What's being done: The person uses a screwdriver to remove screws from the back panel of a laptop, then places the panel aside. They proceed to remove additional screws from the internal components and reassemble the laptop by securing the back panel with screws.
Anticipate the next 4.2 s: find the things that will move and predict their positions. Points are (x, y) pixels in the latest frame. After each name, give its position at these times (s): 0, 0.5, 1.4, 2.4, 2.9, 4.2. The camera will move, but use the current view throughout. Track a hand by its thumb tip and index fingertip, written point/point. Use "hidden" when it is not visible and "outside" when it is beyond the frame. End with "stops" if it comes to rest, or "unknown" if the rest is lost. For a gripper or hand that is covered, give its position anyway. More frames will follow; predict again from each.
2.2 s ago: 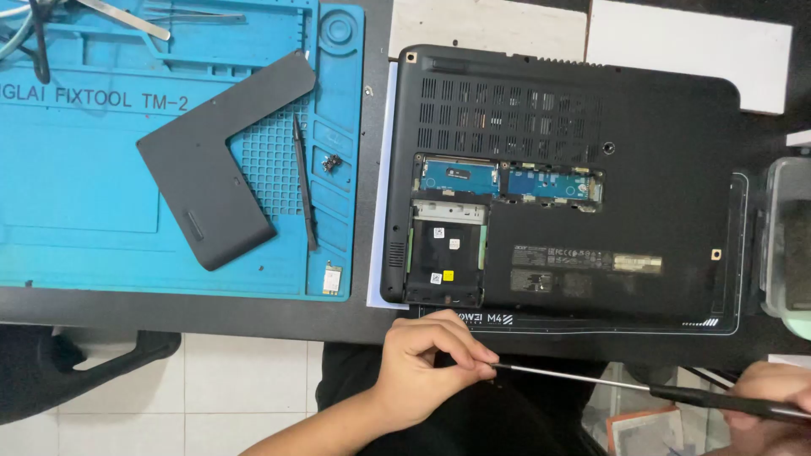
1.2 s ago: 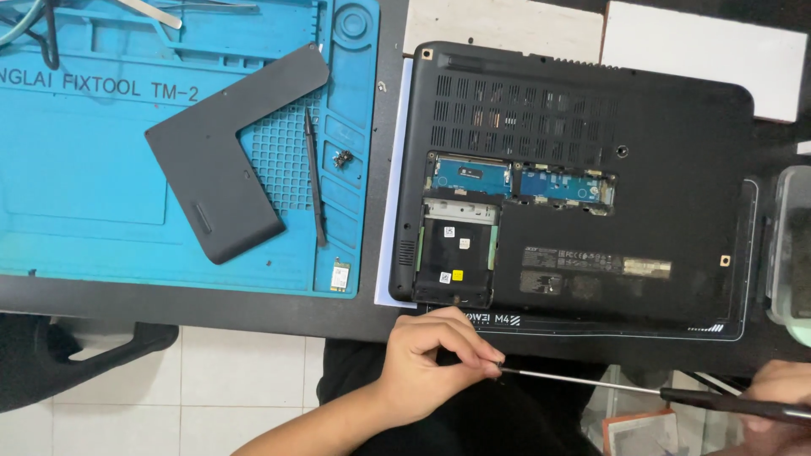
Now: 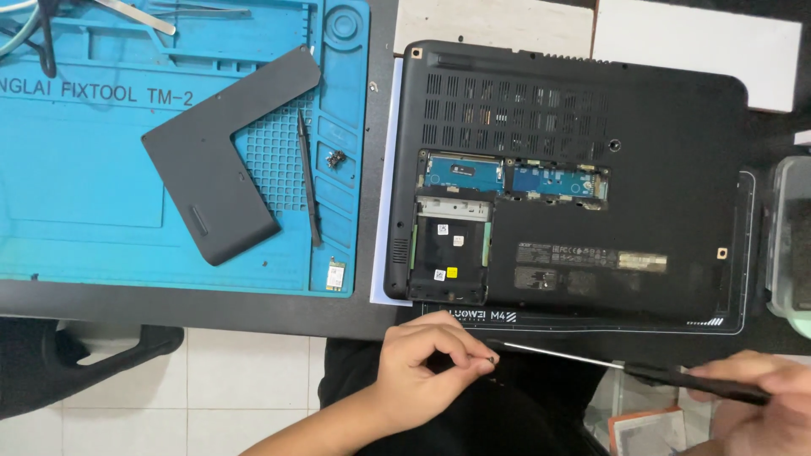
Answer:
long screwdriver with black and blue handle: (659, 375) (664, 379) (668, 385) (704, 230) (697, 225) (552, 289)
small black screw: (493, 360) (490, 352) (492, 350) (519, 237) (519, 234) (412, 321)
left hand: (486, 363)/(463, 367) (485, 356)/(461, 359) (485, 351)/(465, 357) (509, 242)/(490, 244) (508, 240)/(488, 244) (382, 279)/(384, 253)
right hand: (763, 382)/(760, 374) (749, 375)/(787, 371) (728, 377)/(740, 383) outside outside (594, 271)/(671, 204)

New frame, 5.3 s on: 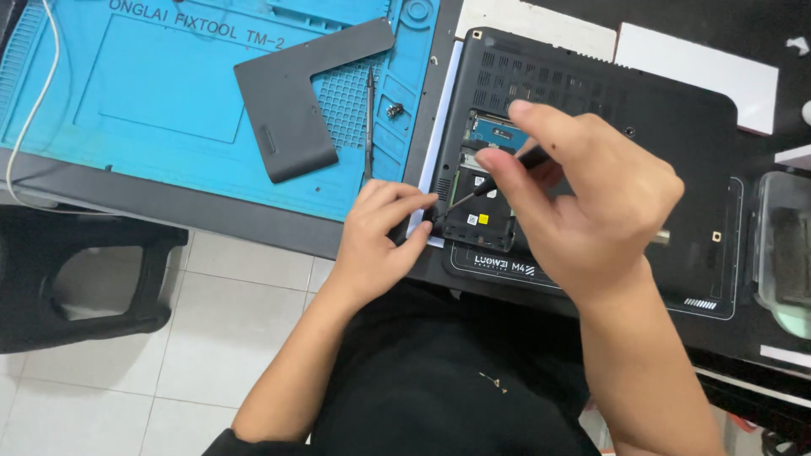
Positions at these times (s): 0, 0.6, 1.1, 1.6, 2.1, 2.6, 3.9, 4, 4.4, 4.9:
long screwdriver with black and blue handle: (497, 180) (484, 184) (492, 187) (483, 185) (481, 186) (489, 191) (485, 188) (481, 193) (487, 189) (490, 180)
left hand: (426, 225)/(433, 195) (480, 210)/(489, 181) (489, 210)/(483, 179) (472, 210)/(478, 178) (469, 207)/(476, 184) (475, 212)/(477, 181) (476, 215)/(485, 182) (477, 213)/(481, 182) (483, 204)/(484, 175) (479, 206)/(489, 183)
right hand: (483, 144)/(521, 99) (493, 162)/(511, 119) (479, 169)/(514, 130) (463, 192)/(498, 133) (484, 180)/(498, 123) (486, 178)/(523, 139) (472, 180)/(488, 128) (471, 183)/(509, 154) (464, 177)/(496, 134) (479, 179)/(484, 134)

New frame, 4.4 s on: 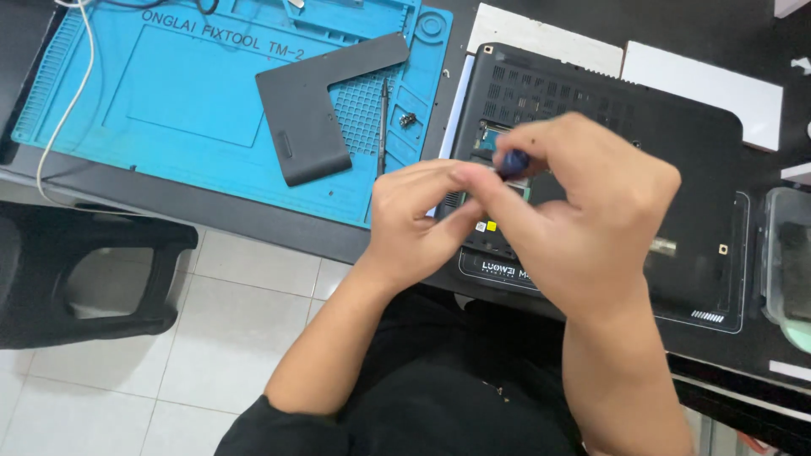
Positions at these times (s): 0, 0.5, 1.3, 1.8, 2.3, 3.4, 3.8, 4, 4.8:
long screwdriver with black and blue handle: (489, 182) (492, 174) (489, 191) (658, 189) (753, 206) (460, 138) (462, 136) (451, 136) (528, 146)
clump of small screws: (408, 119) (408, 119) (408, 119) (408, 119) (408, 95) (423, 118) (438, 115) hidden hidden
left hand: (485, 199)/(487, 172) (481, 202)/(491, 180) (399, 172)/(410, 152) (397, 139)/(396, 107) (396, 125)/(394, 112) (420, 148)/(418, 134) (421, 147)/(420, 133) (420, 143)/(417, 128) (430, 152)/(429, 139)
right hand: (467, 169)/(498, 127) (481, 169)/(485, 125) (497, 182)/(500, 129) (648, 173)/(692, 110) (803, 184)/(780, 153) (432, 150)/(433, 130) (430, 147)/(443, 132) (437, 143)/(441, 133) (449, 148)/(459, 146)

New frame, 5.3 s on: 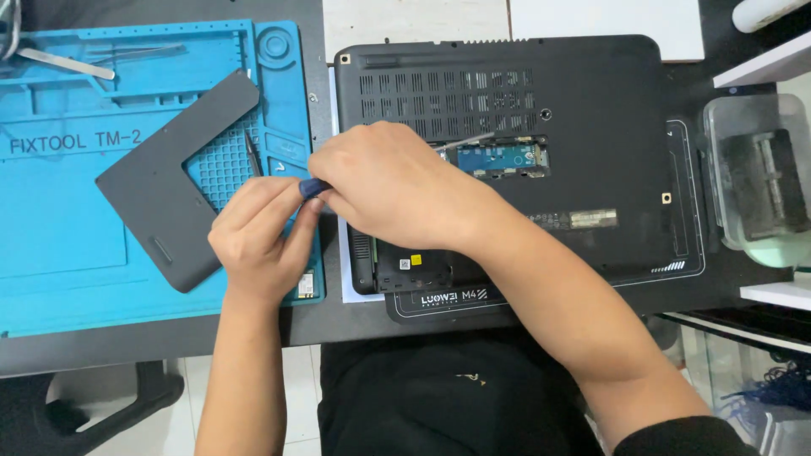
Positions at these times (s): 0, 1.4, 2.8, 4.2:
long screwdriver with black and blue handle: (405, 161) (372, 169) (682, 368) hidden
clump of small screws: hidden (303, 201) (312, 180) (312, 180)
left hand: (316, 196)/(308, 185) (311, 202)/(301, 194) (667, 420)/(680, 418) (644, 336)/(643, 323)
right hand: (327, 194)/(341, 187) (343, 196)/(345, 183) (659, 419)/(667, 415) unknown

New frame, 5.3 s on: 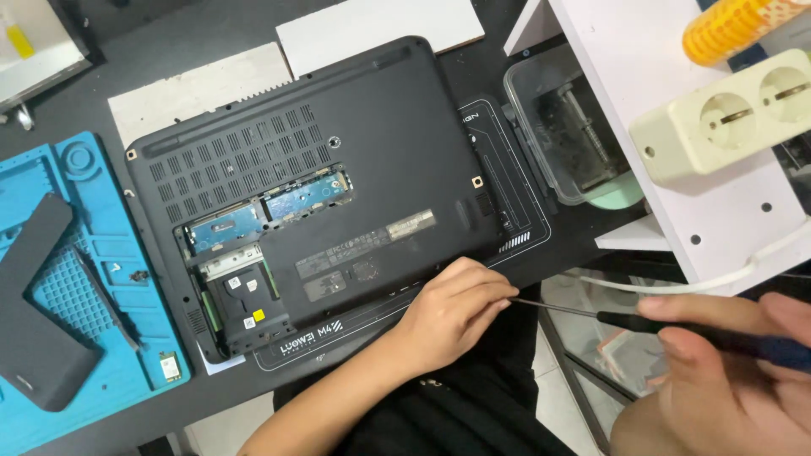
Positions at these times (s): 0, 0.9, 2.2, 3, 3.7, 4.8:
long screwdriver with black and blue handle: (659, 328) (647, 212) (622, 239) (633, 216) (630, 188) (608, 199)
small black screw: (512, 299) (506, 237) (509, 253) hidden hidden hidden
left hand: (507, 305)/(509, 289) (502, 246)/(499, 236) (508, 257)/(495, 255) (508, 257)/(492, 254) (491, 250)/(488, 229) (497, 247)/(494, 229)
right hand: (683, 318)/(770, 297) (669, 203)/(748, 167) (633, 232)/(704, 199) (655, 212)/(731, 161) (655, 183)/(726, 131) (614, 189)/(668, 162)

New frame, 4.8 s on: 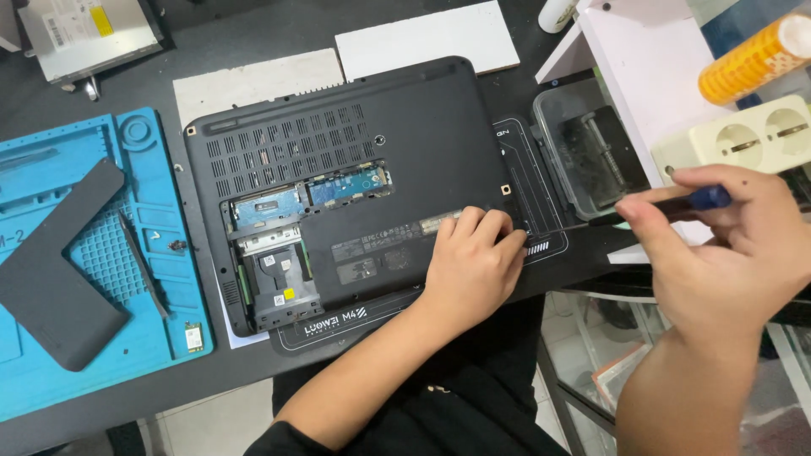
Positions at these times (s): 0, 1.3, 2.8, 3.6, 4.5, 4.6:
long screwdriver with black and blue handle: (634, 214) (625, 228) (607, 217) (609, 213) (611, 229) (609, 223)
left hand: (522, 256)/(521, 239) (626, 252)/(646, 213) (615, 234)/(623, 202) (612, 231)/(621, 202) (614, 245)/(621, 214) (610, 241)/(627, 204)
right hand: (639, 206)/(690, 184) (649, 226)/(691, 202) (622, 206)/(670, 170) (639, 220)/(666, 181) (626, 233)/(667, 193) (640, 235)/(664, 200)

